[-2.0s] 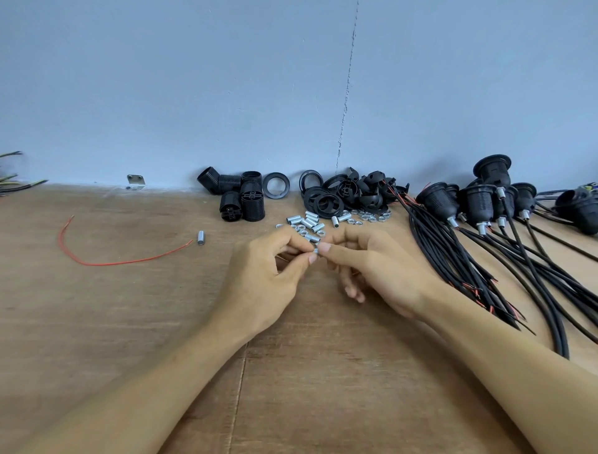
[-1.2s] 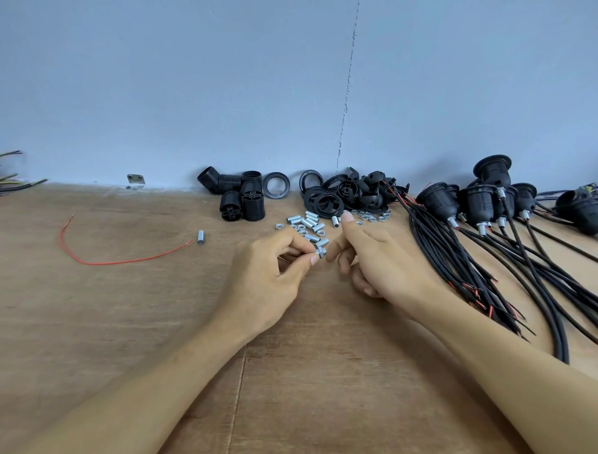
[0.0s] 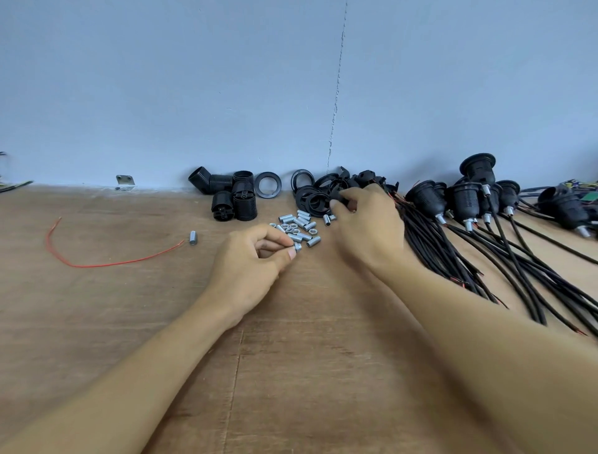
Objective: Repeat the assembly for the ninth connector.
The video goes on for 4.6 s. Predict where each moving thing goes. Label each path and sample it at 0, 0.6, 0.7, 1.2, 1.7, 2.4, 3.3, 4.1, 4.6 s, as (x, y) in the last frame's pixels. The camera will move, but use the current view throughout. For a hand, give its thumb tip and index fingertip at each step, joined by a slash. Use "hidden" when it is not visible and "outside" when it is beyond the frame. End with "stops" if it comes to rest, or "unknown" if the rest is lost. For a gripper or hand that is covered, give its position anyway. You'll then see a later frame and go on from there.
threaded metal tube with nut: (296, 247) (303, 248) (302, 249) (305, 246) (311, 251) (308, 244) (315, 248) (312, 255) (295, 252)
black plastic socket cap: hidden (315, 239) (313, 238) (318, 243) (324, 251) (321, 246) (327, 247) (324, 254) (310, 244)
left hand: (293, 250)/(294, 246) (295, 253)/(297, 250) (295, 254)/(298, 251) (294, 246)/(299, 246) (305, 252)/(312, 248) (304, 247)/(314, 239) (311, 247)/(318, 238) (308, 255)/(310, 261) (299, 253)/(309, 206)
right hand: (333, 202)/(333, 199) (308, 254)/(316, 255) (307, 256)/(316, 255) (313, 260)/(307, 229) (324, 223)/(313, 265) (324, 220)/(318, 264) (326, 219)/(334, 268) (319, 226)/(328, 271) (403, 244)/(411, 237)

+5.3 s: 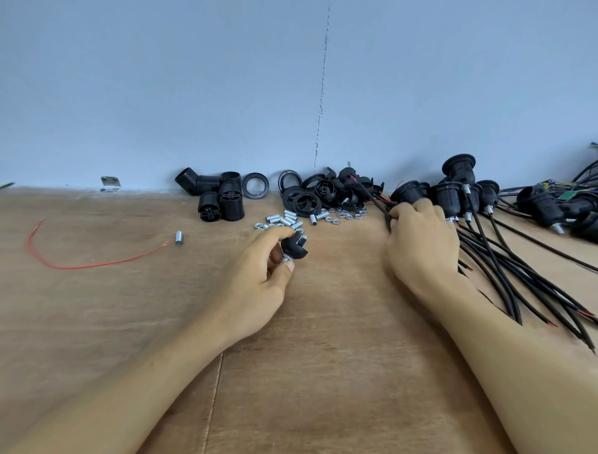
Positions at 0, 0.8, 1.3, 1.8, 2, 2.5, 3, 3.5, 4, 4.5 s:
threaded metal tube with nut: (286, 258) (279, 264) (274, 267) (265, 260) (262, 261) (253, 259) (262, 263) stops
black plastic socket cap: (294, 245) (289, 249) (286, 254) (274, 245) (270, 245) (263, 244) (273, 248) stops
black cable with red wire ends: (392, 222) (332, 248) (378, 210) (387, 179) (383, 185) (384, 194) (372, 210) (388, 192) (390, 193) (387, 197)
left hand: (290, 260)/(301, 237) (298, 264)/(297, 241) (295, 270)/(295, 239) (284, 261)/(283, 235) (281, 263)/(278, 237) (276, 260)/(269, 235) (282, 264)/(279, 238) (285, 264)/(274, 240) (285, 263)/(274, 236) (287, 262)/(280, 234)
right hand: (400, 223)/(398, 215) (323, 221)/(315, 232) (377, 200)/(366, 199) (365, 198)/(351, 187) (369, 183)/(357, 184) (372, 187)/(358, 193) (337, 214)/(325, 201) (367, 177)/(355, 197) (366, 180)/(351, 203) (352, 191)/(339, 212)

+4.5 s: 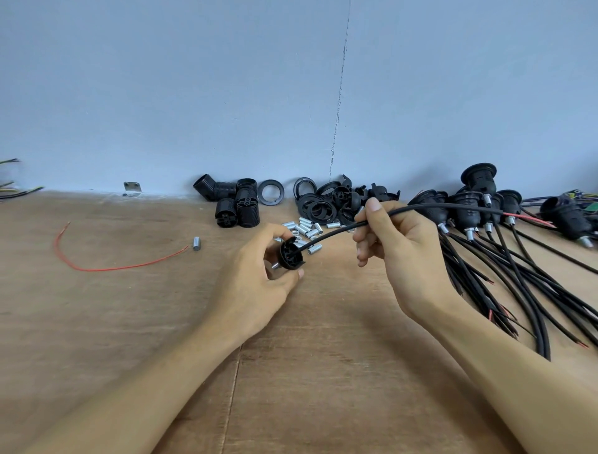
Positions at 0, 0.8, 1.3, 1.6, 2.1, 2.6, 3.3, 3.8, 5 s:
threaded metal tube with nut: (276, 267) (283, 262) (297, 262) (295, 257) (306, 249) (304, 241) (340, 283) (299, 247) (310, 260)
black plastic socket cap: (291, 255) (301, 252) (313, 249) (313, 247) (319, 246) (318, 238) (346, 269) (296, 232) (298, 252)
black cable with red wire ends: (406, 208) (397, 210) (400, 214) (395, 223) (388, 232) (373, 231) (357, 243) (295, 226) (353, 263)
left hand: (303, 270)/(297, 242) (309, 269)/(299, 241) (321, 261)/(323, 241) (310, 254)/(319, 229) (302, 253)/(306, 248) (296, 244)/(302, 243) (342, 294)/(344, 260) (305, 254)/(290, 228) (297, 248)/(299, 244)
right hand: (370, 200)/(357, 221) (371, 203)/(361, 227) (358, 209)/(353, 222) (333, 232)/(331, 249) (332, 233)/(334, 243) (359, 207)/(348, 230) (352, 207)/(346, 243) (297, 271)/(298, 245) (297, 225)/(290, 217)

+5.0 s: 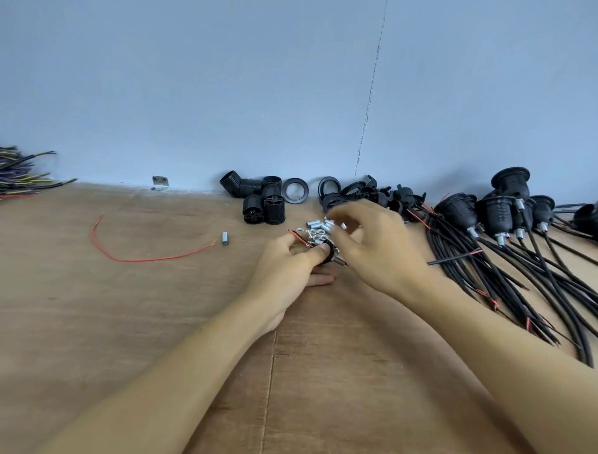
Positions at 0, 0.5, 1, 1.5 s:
threaded metal tube with nut: (339, 260) (346, 265) (355, 270) (381, 290)
black plastic socket cap: (327, 252) (333, 256) (339, 260) (361, 283)
black cable with red wire ends: (383, 265) (451, 262) (390, 273) (427, 286)
black cylindrical socket body: (274, 210) (273, 211) (317, 221) (353, 256)
left hand: (327, 248)/(328, 243) (320, 258)/(322, 251) (344, 273)/(335, 259) (364, 297)/(358, 270)
right hand: (328, 225)/(320, 217) (281, 212)/(273, 196) (313, 227)/(316, 210) (329, 232)/(330, 236)

